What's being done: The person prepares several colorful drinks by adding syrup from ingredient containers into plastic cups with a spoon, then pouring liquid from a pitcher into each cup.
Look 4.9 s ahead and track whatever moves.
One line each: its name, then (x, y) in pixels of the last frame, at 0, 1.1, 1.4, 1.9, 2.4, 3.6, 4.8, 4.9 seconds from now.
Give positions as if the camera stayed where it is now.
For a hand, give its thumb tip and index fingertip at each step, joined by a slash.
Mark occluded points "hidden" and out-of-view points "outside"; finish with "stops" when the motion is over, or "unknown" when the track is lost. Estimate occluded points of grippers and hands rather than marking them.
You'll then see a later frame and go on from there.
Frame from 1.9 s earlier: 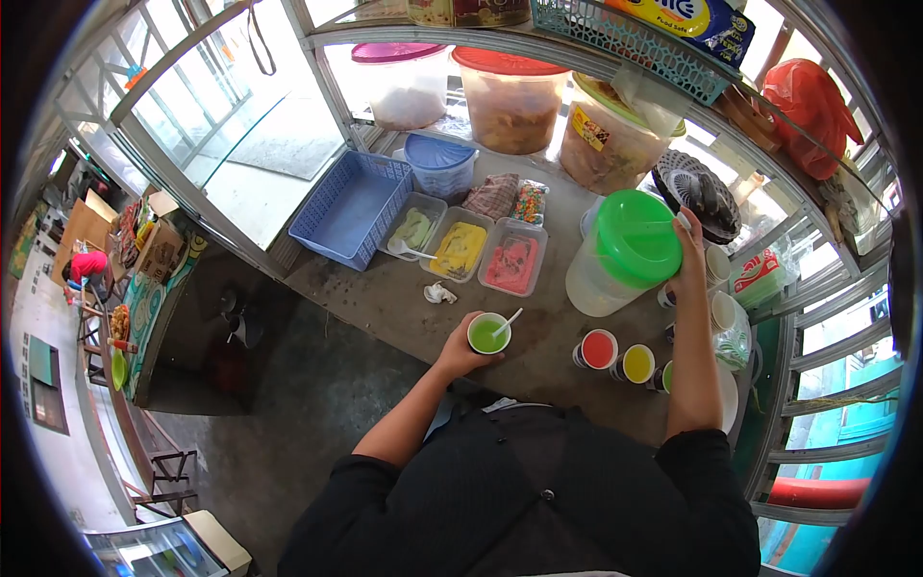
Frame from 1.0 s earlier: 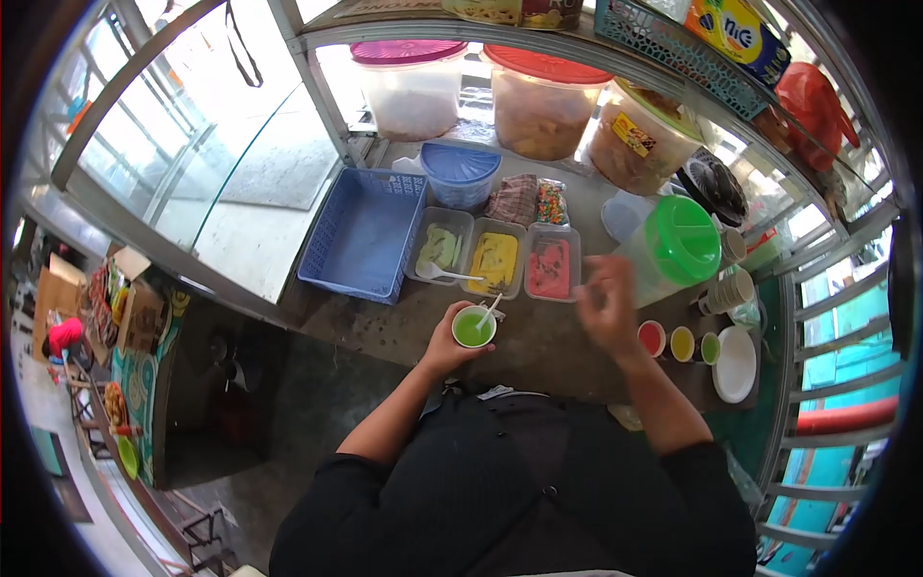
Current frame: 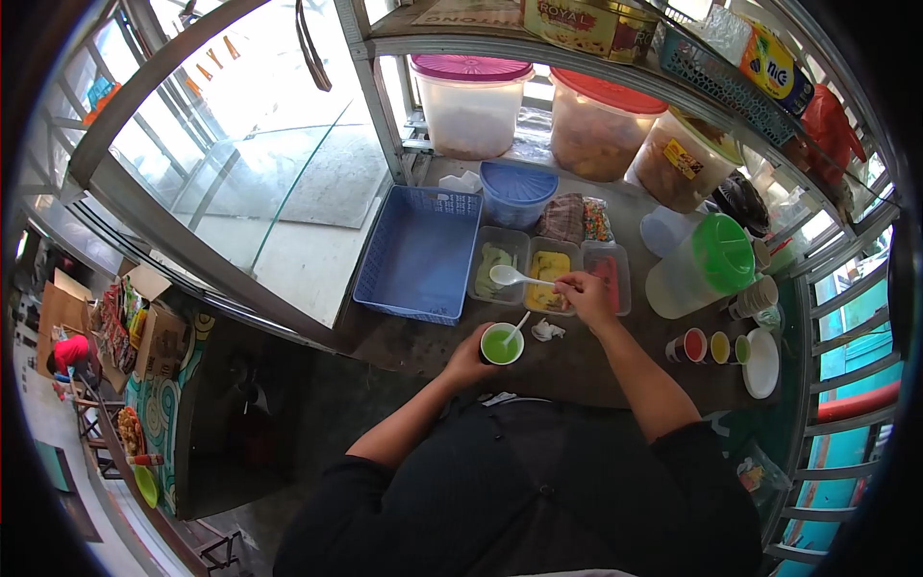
paper cup of green drink: (502, 345) (534, 325) (545, 320) (588, 346) (633, 354) (746, 370) (735, 371) (735, 371)
white plastic spoon: (516, 327) (556, 304) (566, 306) (602, 337) (654, 349) (766, 376) (757, 365) (756, 371)
left hand: (505, 369)/(498, 326) (552, 349)/(537, 296) (565, 345)/(546, 291) (598, 375)/(594, 319) (641, 384)/(639, 331) (753, 394)/(751, 348) (743, 393)/(739, 345) (743, 394)/(737, 346)
right hand: (558, 285)/(555, 283) (561, 305)/(562, 297) (587, 311)/(585, 305) (606, 347)/(609, 341) (659, 356)/(660, 350) (767, 378)/(771, 376) (759, 368)/(760, 360) (758, 368)/(759, 363)

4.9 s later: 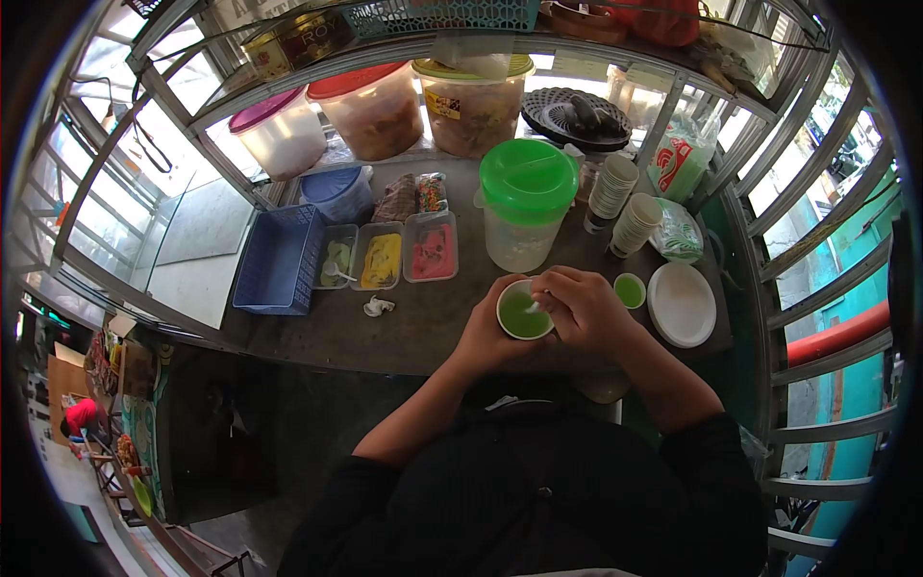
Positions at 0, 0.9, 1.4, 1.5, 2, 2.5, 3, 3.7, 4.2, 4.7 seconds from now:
paper cup of green drink: (525, 312) (520, 320) (512, 317) (510, 311) (465, 285) (400, 264) (358, 269) (353, 268) stops
white plastic spoon: (535, 306) (520, 319) (506, 313) (504, 301) (466, 271) (384, 249) (342, 251) (351, 260) (336, 262) (335, 264)
left hand: (548, 341)/(527, 279) (544, 349)/(523, 286) (537, 345)/(517, 284) (533, 341)/(512, 280) (482, 315)/(471, 256) (406, 294)/(413, 241) (362, 299)/(372, 246) (358, 299)/(366, 245) stops
right hand: (540, 301)/(537, 294) (529, 313)/(525, 304) (519, 310)/(514, 303) (517, 303)/(511, 295) (477, 268)/(466, 262) (395, 246)/(387, 238) (353, 245)/(347, 243) (363, 258)/(353, 250) (345, 262)/(341, 257) (346, 265)/(337, 262)

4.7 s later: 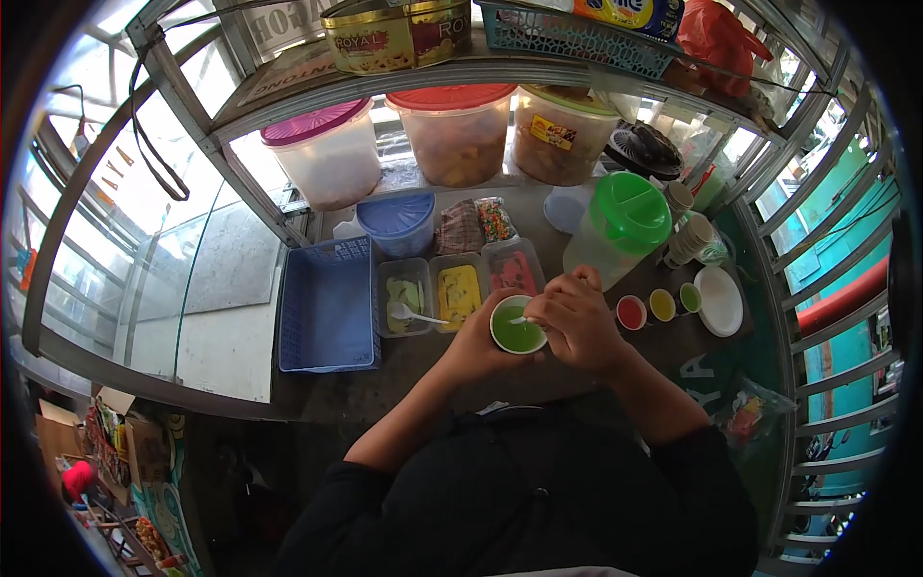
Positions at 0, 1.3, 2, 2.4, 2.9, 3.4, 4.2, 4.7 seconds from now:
paper cup of green drink: (518, 326) (524, 323) (525, 325) (525, 327) (524, 328) (532, 335) (553, 334) (584, 321)
white plastic spoon: (522, 320) (534, 316) (538, 326) (527, 320) (529, 320) (541, 327) (568, 329) (602, 323)
left hand: (539, 359)/(524, 297) (544, 357)/(528, 292) (544, 359)/(529, 295) (545, 362)/(532, 299) (544, 362)/(532, 302) (549, 368)/(538, 310) (571, 369)/(559, 309) (607, 353)/(587, 294)
right hand: (534, 319)/(531, 318) (549, 312)/(544, 316) (547, 318)/(543, 318) (543, 317)/(535, 319) (554, 321)/(541, 322) (559, 327)/(550, 324) (575, 330)/(569, 325) (606, 325)/(600, 318)

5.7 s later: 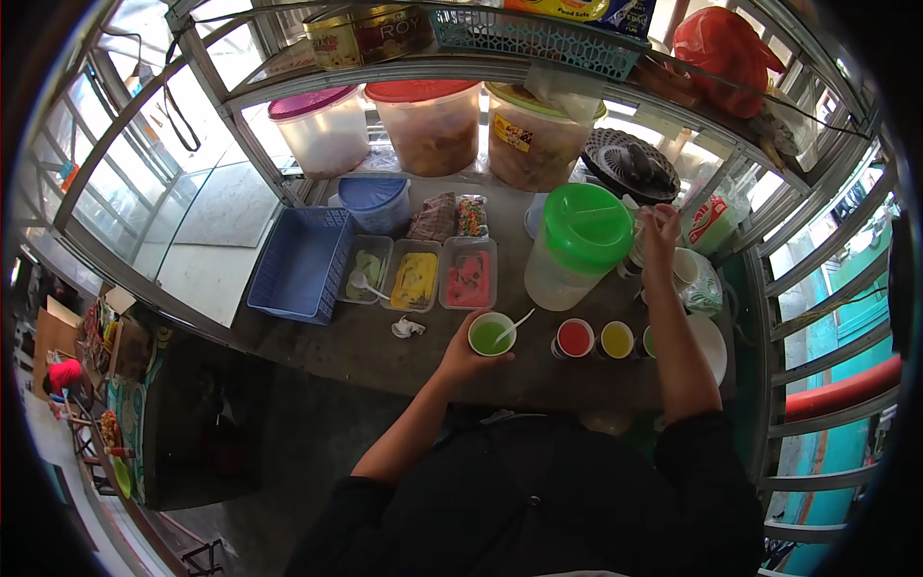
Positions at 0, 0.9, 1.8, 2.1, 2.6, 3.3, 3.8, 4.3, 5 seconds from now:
paper cup of green drink: (492, 335) (483, 349) (478, 358) (465, 354) (448, 347) stops
clear pitcher with green lid: (578, 245) (554, 251) (530, 286) (519, 291) (508, 290) (492, 303) (507, 295) stops
left hand: (511, 357)/(491, 314) (494, 368)/(475, 332) (492, 374)/(472, 338) (482, 363)/(453, 335) (468, 358)/(440, 329) (452, 371)/(445, 330) (446, 373)/(442, 334) stops
right hand: (641, 210)/(653, 203) (577, 221)/(585, 207) (540, 266)/(549, 248) (526, 273)/(535, 257) (511, 273)/(523, 257) (483, 289)/(492, 272) (498, 281)/(509, 268) unknown

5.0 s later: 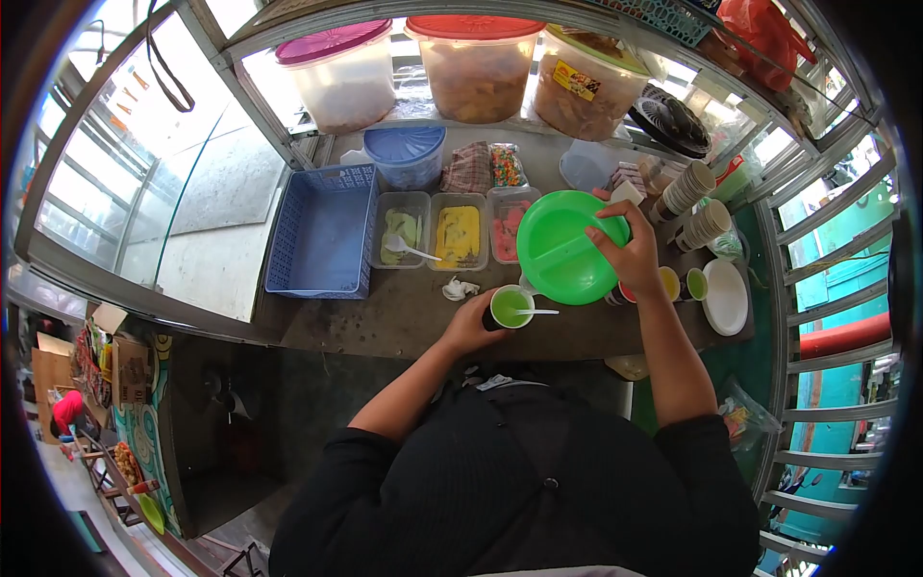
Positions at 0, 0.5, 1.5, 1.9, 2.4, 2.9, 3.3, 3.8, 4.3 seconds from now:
paper cup of green drink: (511, 309) (510, 308) (511, 307) (511, 307) (511, 308) (510, 308) (512, 306) (519, 305) (556, 300)
clear pitcher with green lid: (574, 248) (572, 251) (570, 251) (570, 250) (570, 249) (583, 239) (607, 221) (627, 195) (626, 192)
right hand: (590, 231)/(599, 216) (587, 233)/(596, 220) (584, 235)/(593, 222) (586, 234)/(594, 221) (584, 233)/(594, 219) (602, 217)/(611, 205) (632, 197)/(639, 182) (663, 157)/(663, 151) (666, 150)/(663, 141)

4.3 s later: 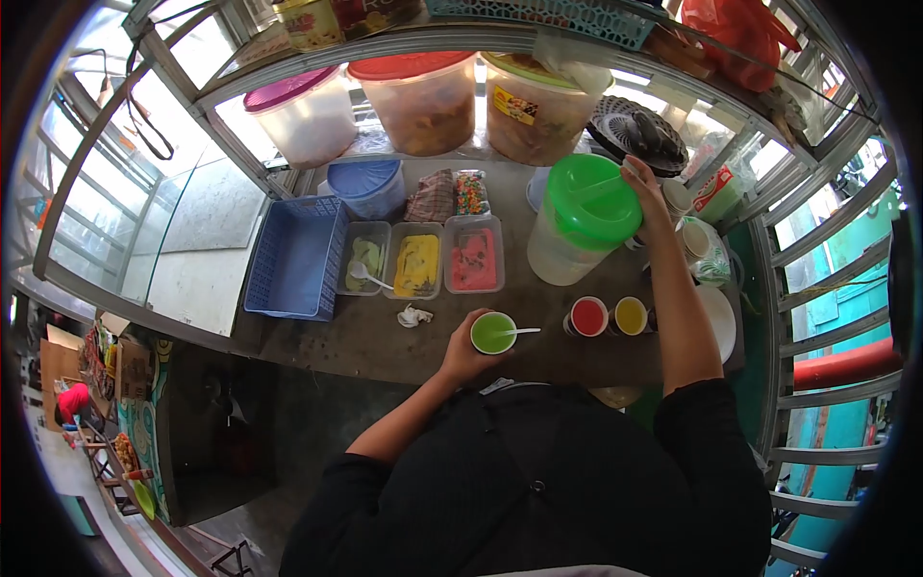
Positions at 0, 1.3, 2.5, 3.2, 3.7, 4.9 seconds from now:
paper cup of green drink: (493, 333) (682, 267) (643, 278) (652, 274) stops
white plastic spoon: (518, 332) (653, 262) (695, 306) (705, 315) (713, 341) (705, 352)
left hand: (510, 352)/(491, 313) (673, 289)/(661, 242) (632, 290)/(628, 253) (646, 290)/(631, 249) (671, 258)/(653, 224) (685, 257)/(689, 248)
right hand: (625, 171)/(625, 161) (723, 285)/(722, 277) (751, 340)/(748, 335) (758, 351)/(755, 345) (759, 378)/(756, 373) (755, 395)/(753, 390)

